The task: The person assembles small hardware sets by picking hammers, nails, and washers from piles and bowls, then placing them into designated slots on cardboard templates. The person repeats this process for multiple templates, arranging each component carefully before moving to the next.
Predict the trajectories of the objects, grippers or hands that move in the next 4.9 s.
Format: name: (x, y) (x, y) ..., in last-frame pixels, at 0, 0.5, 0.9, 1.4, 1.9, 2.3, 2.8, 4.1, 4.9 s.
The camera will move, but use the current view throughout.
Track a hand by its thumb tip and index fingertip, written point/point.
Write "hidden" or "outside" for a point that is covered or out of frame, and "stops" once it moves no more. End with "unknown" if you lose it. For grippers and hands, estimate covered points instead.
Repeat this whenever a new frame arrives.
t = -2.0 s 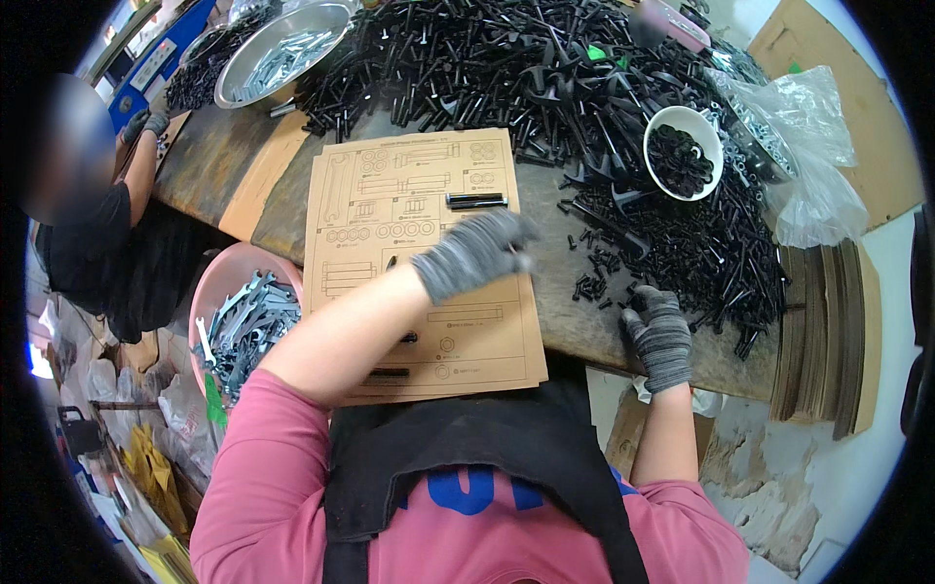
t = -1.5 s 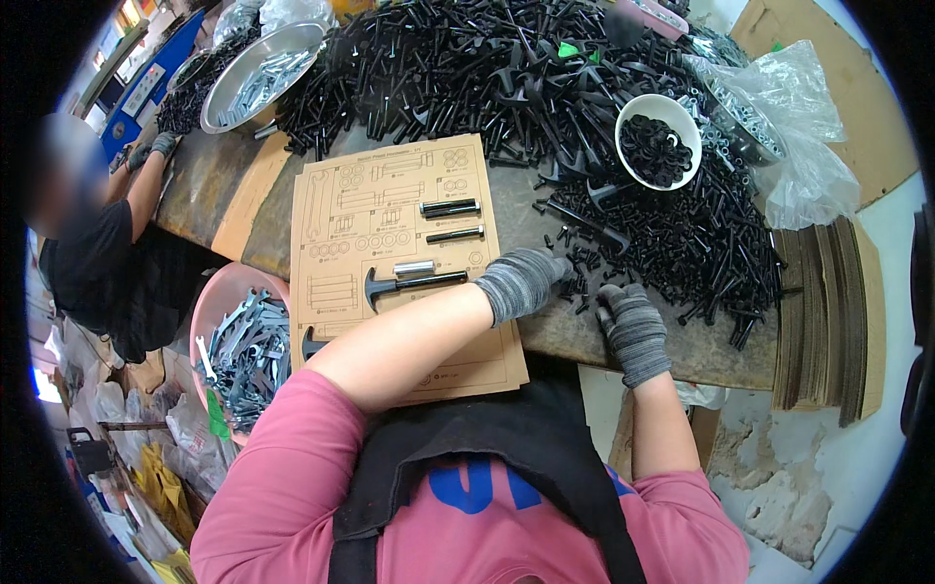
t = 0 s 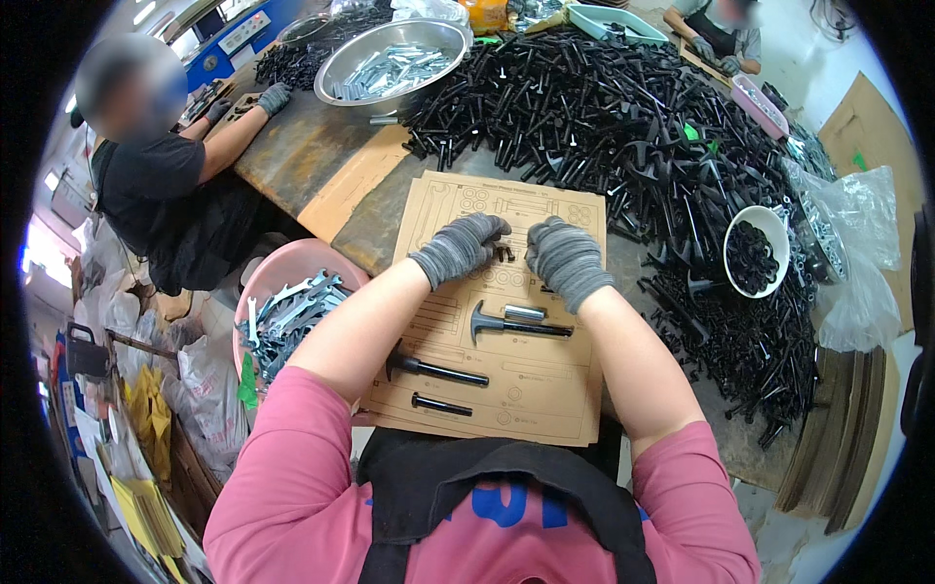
bunch of small black screws: hidden hidden hidden hidden hidden hidden (651, 346) (449, 246) (464, 254)
left hand: (488, 249)/(508, 232) (472, 242)/(479, 220) (497, 267)/(497, 245) (506, 265)/(505, 248) (505, 266)/(509, 239) (590, 308)/(601, 287) (629, 358)/(639, 349) (446, 251)/(451, 237) (449, 261)/(454, 242)
right hand: (536, 248)/(540, 242) (491, 262)/(493, 253) (530, 249)/(529, 243) (535, 248)/(530, 241) (574, 249)/(574, 240) (681, 369)/(685, 356) (659, 371)/(667, 363) (513, 253)/(517, 246) (475, 246)/(476, 240)

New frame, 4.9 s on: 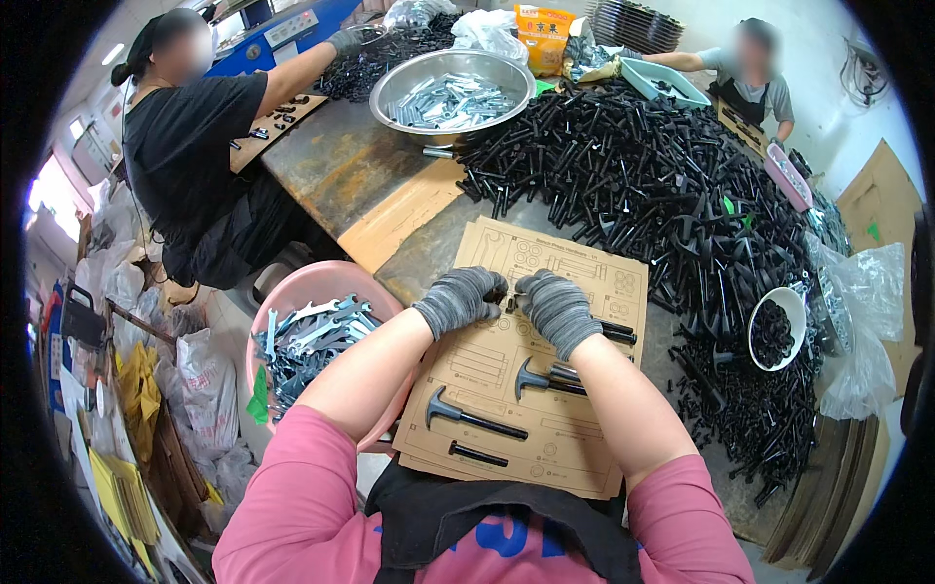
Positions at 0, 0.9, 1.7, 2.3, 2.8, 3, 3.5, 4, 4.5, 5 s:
pair of black bolts: hidden hidden (498, 191) (527, 261) (517, 262) (517, 261) (523, 273) (530, 279) stops
pair of black bolts: hidden hidden (614, 241) (567, 261) (572, 265) (565, 262) (570, 279) (575, 275) (569, 292) (570, 294)
left hand: (494, 310)/(500, 291) (499, 307)/(502, 273) (492, 200)/(494, 191) (520, 260)/(524, 251) (514, 256)/(514, 241) (505, 267)/(512, 251) (503, 277)/(516, 263) (509, 283)/(524, 269) (514, 286)/(529, 273) (464, 246)/(474, 229)
right hand: (521, 299)/(521, 292) (555, 284)/(549, 272) (633, 252)/(624, 243) (569, 267)/(579, 266) (576, 260)/(587, 260) (562, 267)/(577, 259) (587, 290)/(574, 271) (586, 281)/(583, 266) (579, 304)/(575, 285) (589, 300)/(586, 273)

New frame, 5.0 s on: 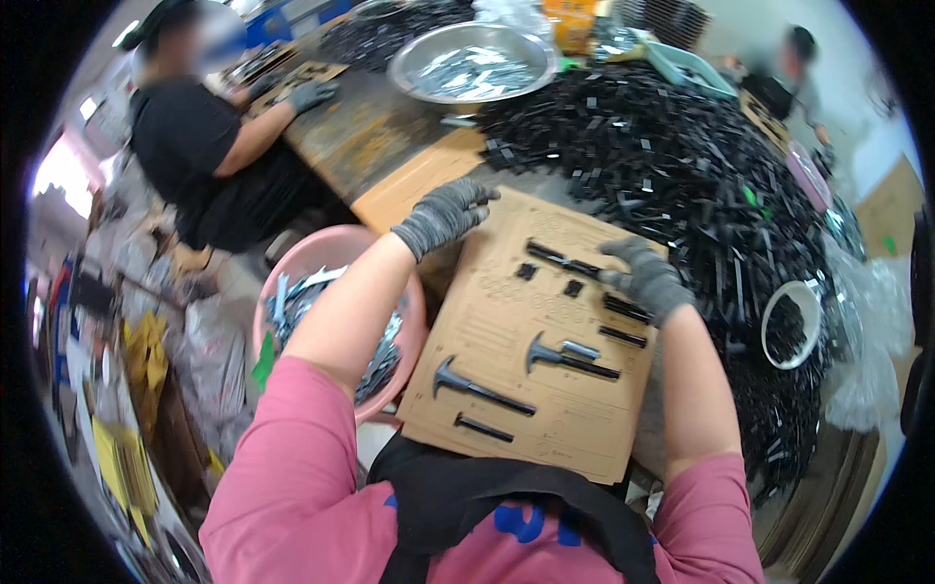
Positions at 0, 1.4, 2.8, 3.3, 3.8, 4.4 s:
flat silver wrench: hidden (357, 272) (485, 202) (504, 225) stops
left hand: (485, 214)/(497, 198) (345, 250)/(347, 248) (480, 216)/(478, 204) (508, 227)/(499, 215) (500, 244)/(488, 229) (578, 253)/(577, 236)
right hand: (609, 278)/(608, 251) (566, 330)/(561, 307) (794, 328)/(799, 314) (784, 306)/(788, 299) (798, 302)/(803, 297) (594, 257)/(594, 256)

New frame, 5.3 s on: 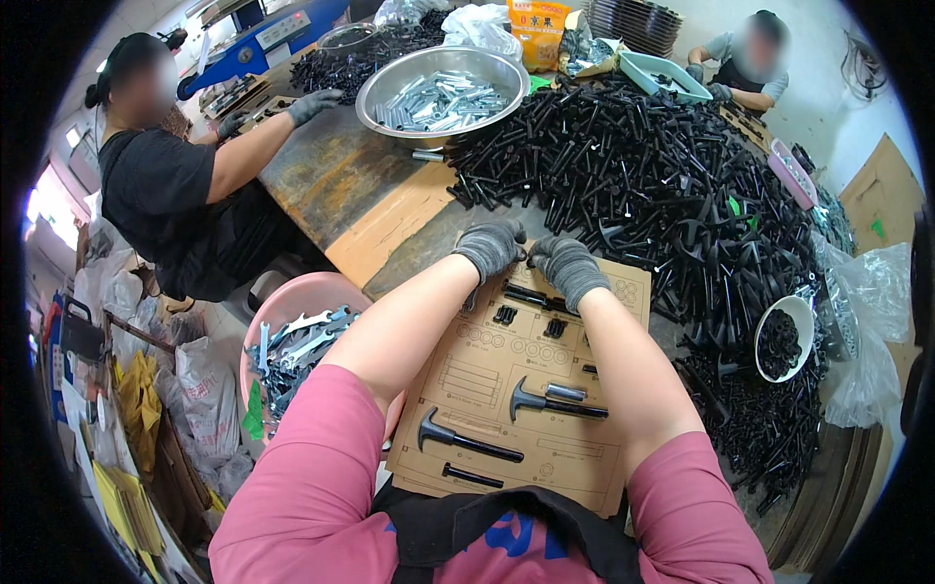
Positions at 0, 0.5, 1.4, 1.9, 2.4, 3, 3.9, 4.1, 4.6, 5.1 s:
printed cardboard template: (532, 377) (532, 377) (532, 377) (532, 377) (532, 377) (527, 373) (367, 295) (358, 283) (346, 237) (341, 229)
bunch of small black screws: (555, 328) (555, 328) (555, 328) (555, 328) (555, 328) (555, 328) (382, 254) (369, 240) (364, 206) (355, 205)
bunch of small black screws: (505, 315) (505, 315) (505, 315) (505, 315) (505, 315) (505, 315) (346, 241) (337, 228) (342, 190) (339, 189)
pair of black bolts: (523, 293) (523, 293) (523, 293) (523, 293) (523, 293) (523, 293) (369, 226) (360, 214) (365, 183) (361, 181)
pair of black bolts: (562, 307) (562, 307) (562, 307) (562, 307) (562, 307) (562, 307) (405, 238) (392, 225) (386, 198) (377, 198)
flat silver wrench: (473, 293) (473, 293) (473, 293) (473, 293) (473, 293) (473, 293) (330, 218) (326, 205) (344, 167) (347, 164)
bunch of black washers: (526, 253) (519, 265) (521, 265) (522, 264) (522, 264) (522, 264) (377, 205) (370, 194) (381, 166) (378, 165)
left hand: (519, 253)/(515, 240) (512, 261)/(511, 248) (516, 263)/(512, 258) (506, 249)/(503, 242) (393, 392)/(386, 376) (390, 443)/(389, 434) (312, 378)/(334, 360) (301, 356)/(320, 338) (268, 292)/(280, 290) (284, 278)/(285, 270)
right hand: (536, 260)/(537, 254) (547, 263)/(544, 252) (532, 264)/(537, 260) (563, 264)/(566, 256) (637, 418)/(638, 397) (631, 412)/(620, 392) (447, 362)/(430, 331) (433, 354)/(417, 326) (584, 372)/(575, 346) (649, 404)/(656, 375)

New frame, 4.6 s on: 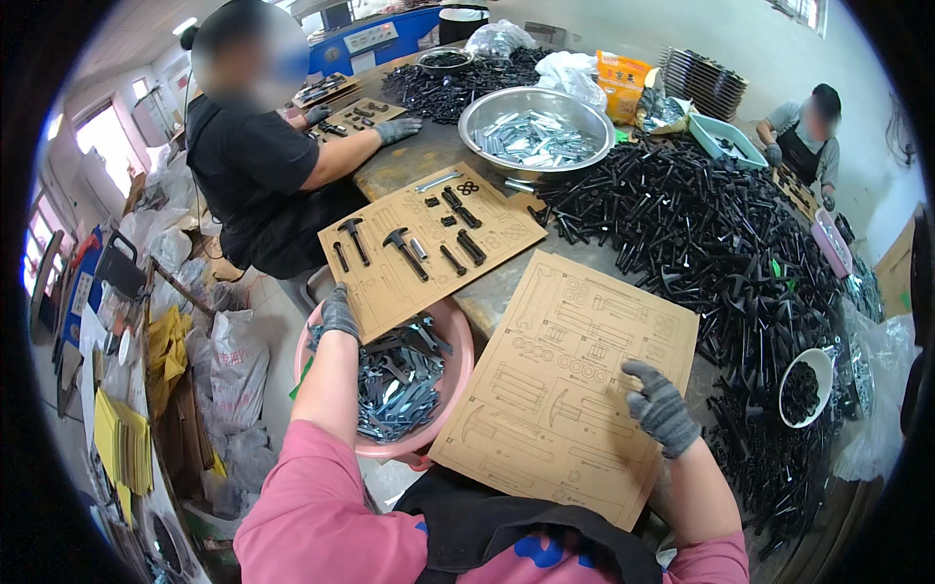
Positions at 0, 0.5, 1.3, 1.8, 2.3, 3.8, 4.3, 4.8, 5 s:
stack of cardboard templates: hidden hidden hidden hidden hidden hidden hidden (636, 403) (589, 395)
left hand: (343, 279)/(353, 280) (369, 268)/(369, 261) (494, 367)/(495, 333) (507, 355)/(508, 322) (580, 402)/(598, 378) (579, 422)/(587, 399) (570, 419)/(578, 394) (497, 344)/(529, 333) (498, 354)/(508, 328)
right hand: (632, 395)/(628, 370) (682, 433)/(691, 407) (696, 401)/(702, 381) (774, 457)/(790, 438) unknown

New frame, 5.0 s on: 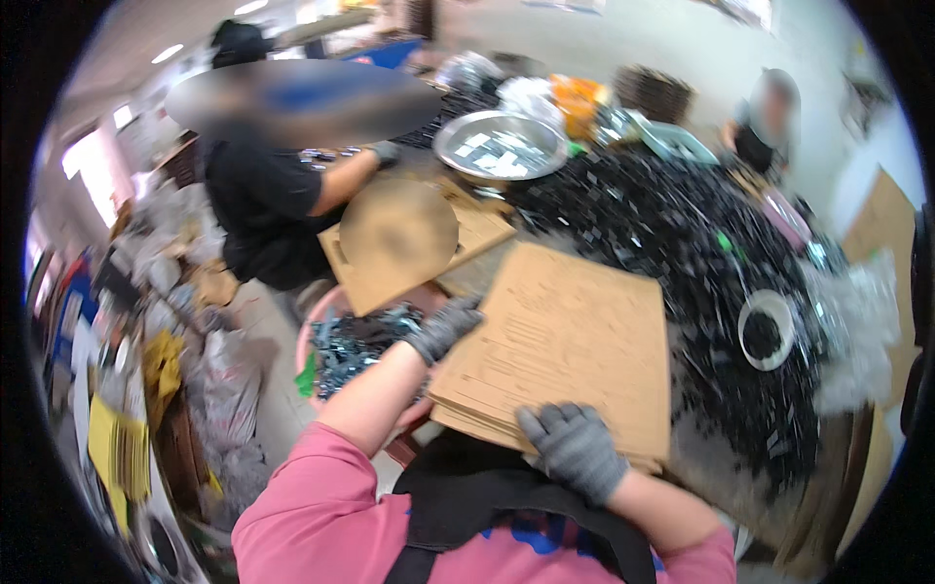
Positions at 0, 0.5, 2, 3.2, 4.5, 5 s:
stack of cardboard templates: (562, 350) (563, 349) (592, 365) stops
white bowl of black washers: (765, 330) (765, 330) (765, 330) (790, 345) (761, 331) (761, 331)
left hand: (480, 321)/(487, 303) (481, 351)/(479, 322) (589, 353)/(600, 321) (613, 360)/(621, 337) (617, 361)/(623, 338) (622, 364)/(627, 340)
right hand: (537, 450)/(533, 414) (633, 394)/(655, 380) (733, 367)/(742, 362) (803, 365)/(797, 370) (753, 327)/(760, 317) (682, 284)/(696, 258)

